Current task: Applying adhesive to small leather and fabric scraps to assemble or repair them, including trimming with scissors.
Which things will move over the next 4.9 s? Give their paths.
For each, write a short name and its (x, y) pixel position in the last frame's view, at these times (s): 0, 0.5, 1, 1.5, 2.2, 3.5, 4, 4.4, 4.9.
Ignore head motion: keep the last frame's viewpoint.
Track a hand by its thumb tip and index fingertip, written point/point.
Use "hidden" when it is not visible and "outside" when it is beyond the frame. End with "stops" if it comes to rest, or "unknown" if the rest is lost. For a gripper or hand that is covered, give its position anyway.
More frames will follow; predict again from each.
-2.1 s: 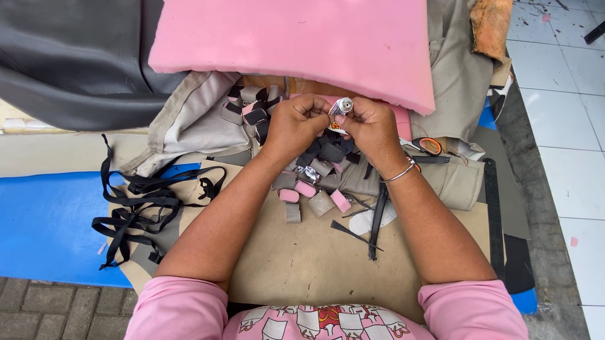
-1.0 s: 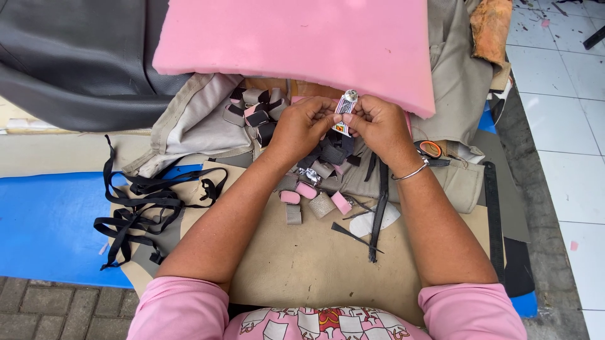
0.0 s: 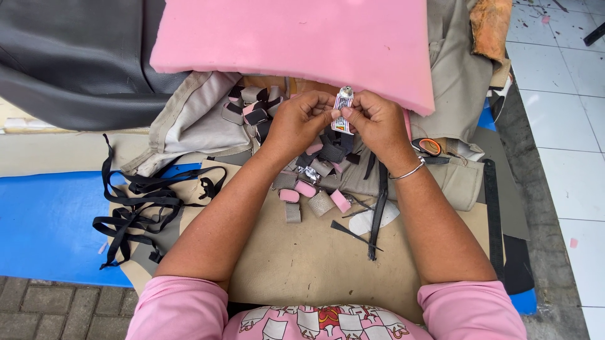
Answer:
small glue tube: (343, 109) (341, 113) (339, 117) (338, 112) (345, 120) (348, 115) (355, 112) (358, 108) (350, 107)
left hand: (338, 111)/(337, 103) (336, 112)/(334, 104) (334, 114)/(335, 109) (331, 108)/(332, 102) (339, 110)/(340, 112) (333, 134)/(334, 103) (330, 121)/(330, 91) stops
right hand: (347, 107)/(349, 111) (340, 111)/(345, 105) (339, 113)/(344, 111) (341, 115)/(345, 81) (338, 109)/(347, 115) (352, 111)/(349, 107) (358, 109)/(350, 108) (362, 110)/(352, 110) (355, 106)/(350, 107)

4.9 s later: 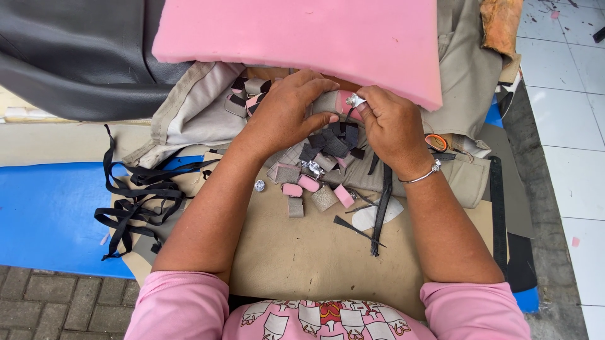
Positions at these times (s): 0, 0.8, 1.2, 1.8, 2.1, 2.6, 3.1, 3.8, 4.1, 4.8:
small glue tube: (356, 100) (356, 107) (350, 112) (367, 103) (374, 96) (383, 91) (380, 94) (374, 95) (369, 93) (374, 85)
pink foam block wrapped in grey fabric: (327, 102) (331, 105) (335, 110) (335, 103) (334, 100) (332, 79) (331, 75) (336, 75) (340, 79) (334, 81)
left hand: (334, 118)/(336, 87) (337, 122)/(339, 90) (332, 122)/(343, 95) (342, 118)/(344, 87) (343, 114)/(345, 81) (337, 83)/(329, 66) (329, 72)/(329, 63) (328, 68)/(339, 73) (334, 72)/(342, 77) (324, 67)/(335, 83)
right hand: (362, 99)/(357, 100) (357, 107)/(364, 122) (357, 108)/(365, 124) (367, 106)/(372, 98) (370, 98)/(372, 92) (375, 89)/(384, 73) (377, 89)/(368, 90) (372, 94)/(364, 96) (362, 92)/(365, 93) (367, 88)/(377, 86)

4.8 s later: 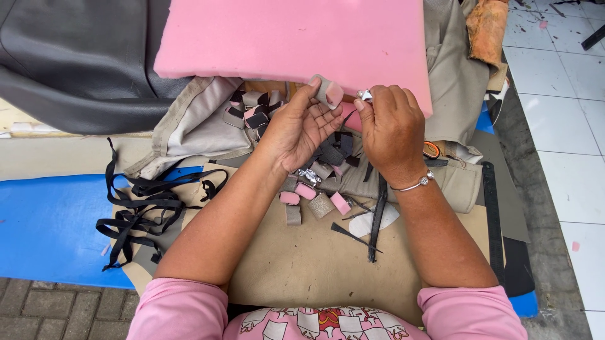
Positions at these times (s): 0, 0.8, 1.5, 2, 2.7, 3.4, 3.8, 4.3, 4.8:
small glue tube: (366, 95) (352, 102) (351, 122) (354, 125) (359, 133) stops
pink foam block wrapped in grey fabric: (328, 92) (334, 95) (311, 78) (312, 79) (320, 90) (332, 102) (328, 98) (326, 97) (321, 92)
small black leather patch: hidden hidden hidden hidden (348, 113) (347, 105) (341, 99) (337, 97) (336, 94)
left hand: (319, 79)/(330, 93) (331, 84)/(335, 96) (301, 71)/(311, 75) (301, 72)/(314, 76) (311, 81)/(320, 88) (325, 98)/(337, 98) (321, 93)/(334, 96) (320, 88)/(327, 97) (316, 90)/(311, 88)
right hand: (360, 97)/(369, 95) (345, 108)/(358, 104) (354, 134)/(354, 120) (340, 155)/(326, 143) (354, 116)/(359, 105) (348, 106)/(358, 101) (346, 104)/(341, 98) (343, 108)/(334, 100) (347, 148)/(350, 132)

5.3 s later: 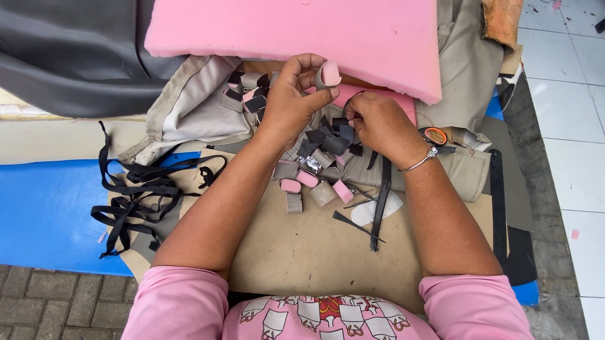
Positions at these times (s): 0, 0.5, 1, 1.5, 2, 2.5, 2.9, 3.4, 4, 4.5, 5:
pink foam block wrapped in grey fabric: (327, 76) (321, 64) (318, 63) (320, 64) (331, 79) (327, 77) (340, 90) (341, 88) (336, 83) (355, 80) (336, 78)
small black leather patch: hidden hidden hidden hidden (373, 89) (354, 88) (354, 85) (348, 81) (342, 77) (358, 63) (336, 61)
left hand: (337, 93)/(323, 64) (326, 81)/(314, 54) (325, 78)/(317, 59) (324, 79)/(318, 59) (336, 94)/(329, 71) (334, 93)/(325, 68) (347, 107)/(337, 76) (344, 106)/(338, 78) (348, 101)/(336, 73) (351, 98)/(341, 64) (341, 82)/(333, 74)
right hand: (356, 121)/(349, 119) (357, 121)/(347, 114) (329, 127)/(330, 124) (367, 142)/(367, 138) (381, 89)/(384, 88) (363, 90)/(360, 87) (371, 87)/(360, 81) (376, 86)/(366, 76) (378, 89)/(356, 69) (345, 103)/(364, 68) (396, 89)/(402, 61)

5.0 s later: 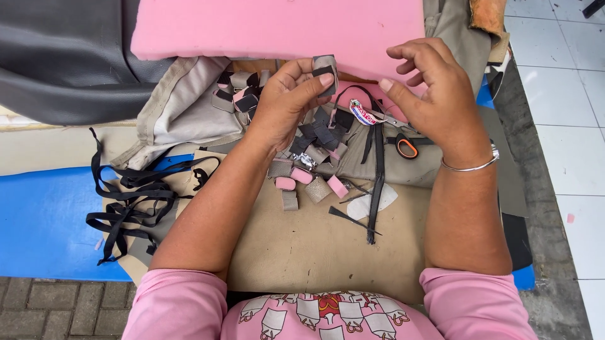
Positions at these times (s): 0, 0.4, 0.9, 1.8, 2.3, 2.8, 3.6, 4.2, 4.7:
pink foam block wrapped in grey fabric: (324, 74) (336, 68) (301, 92) (294, 106) (314, 128) (317, 130) (314, 130) (316, 136) (314, 139)
small black leather patch: (323, 72) (333, 66) (296, 94) (286, 115) (307, 137) (308, 142) (302, 137) (305, 140) (301, 142)
small black leather patch: (323, 57) (335, 50) (319, 65) (294, 87) hidden hidden hidden hidden hidden
scissors with orange and black handles: (402, 132) (398, 133) (393, 130) (359, 122) (336, 130) (340, 135) (340, 140) (337, 142) (336, 143)
left hand: (329, 78)/(322, 71) (336, 70)/(340, 63) (296, 91)/(304, 83) (284, 112)/(290, 92) (311, 139)/(314, 109) (311, 144)/(318, 114) (308, 144)/(317, 109) (311, 149)/(319, 111) (309, 152)/(321, 111)
right hand: (384, 82)/(389, 54) (417, 144)/(412, 129) (405, 147)/(411, 121) (372, 144)/(371, 115) (339, 159)/(341, 130) (345, 159)/(345, 140) (346, 163)/(343, 144) (341, 172)/(341, 150) (341, 173)/(340, 154)

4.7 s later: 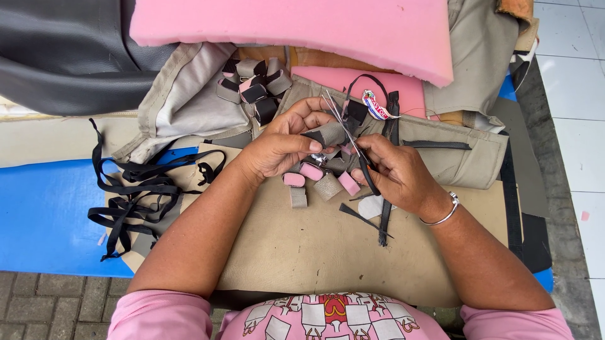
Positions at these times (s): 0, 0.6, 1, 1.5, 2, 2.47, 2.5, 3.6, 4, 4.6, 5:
pink foam block wrapped in grey fabric: (327, 135) (323, 124) (330, 128) (327, 128) (336, 133) (337, 134) (337, 135) (329, 127) (329, 127) (332, 120) (332, 130)
small black leather patch: (314, 139) (316, 126) (321, 129) (321, 130) (333, 139) (334, 142) (334, 142) hidden hidden hidden hidden
scissors with orange and black handles: (354, 143) (351, 147) (350, 151) (358, 144) (356, 146) (355, 146) (355, 147) (359, 145) (357, 147) (384, 137) (371, 143)
left hand: (322, 149)/(336, 105) (323, 141)/(325, 104) (332, 146)/(334, 112) (331, 147)/(337, 107) (332, 149)/(333, 109) (335, 151)/(336, 113) (335, 152)/(336, 112) (331, 144)/(329, 97) (329, 143)/(327, 97) (332, 137)/(328, 99) (331, 146)/(324, 86)
right hand: (356, 172)/(355, 152) (352, 176)/(356, 140) (353, 175)/(350, 144) (354, 170)/(359, 137) (361, 171)/(359, 142) (353, 178)/(358, 150) (353, 178)/(358, 150) (362, 170)/(365, 135) (364, 171)/(362, 141) (386, 156)/(388, 134) (367, 165)/(371, 136)

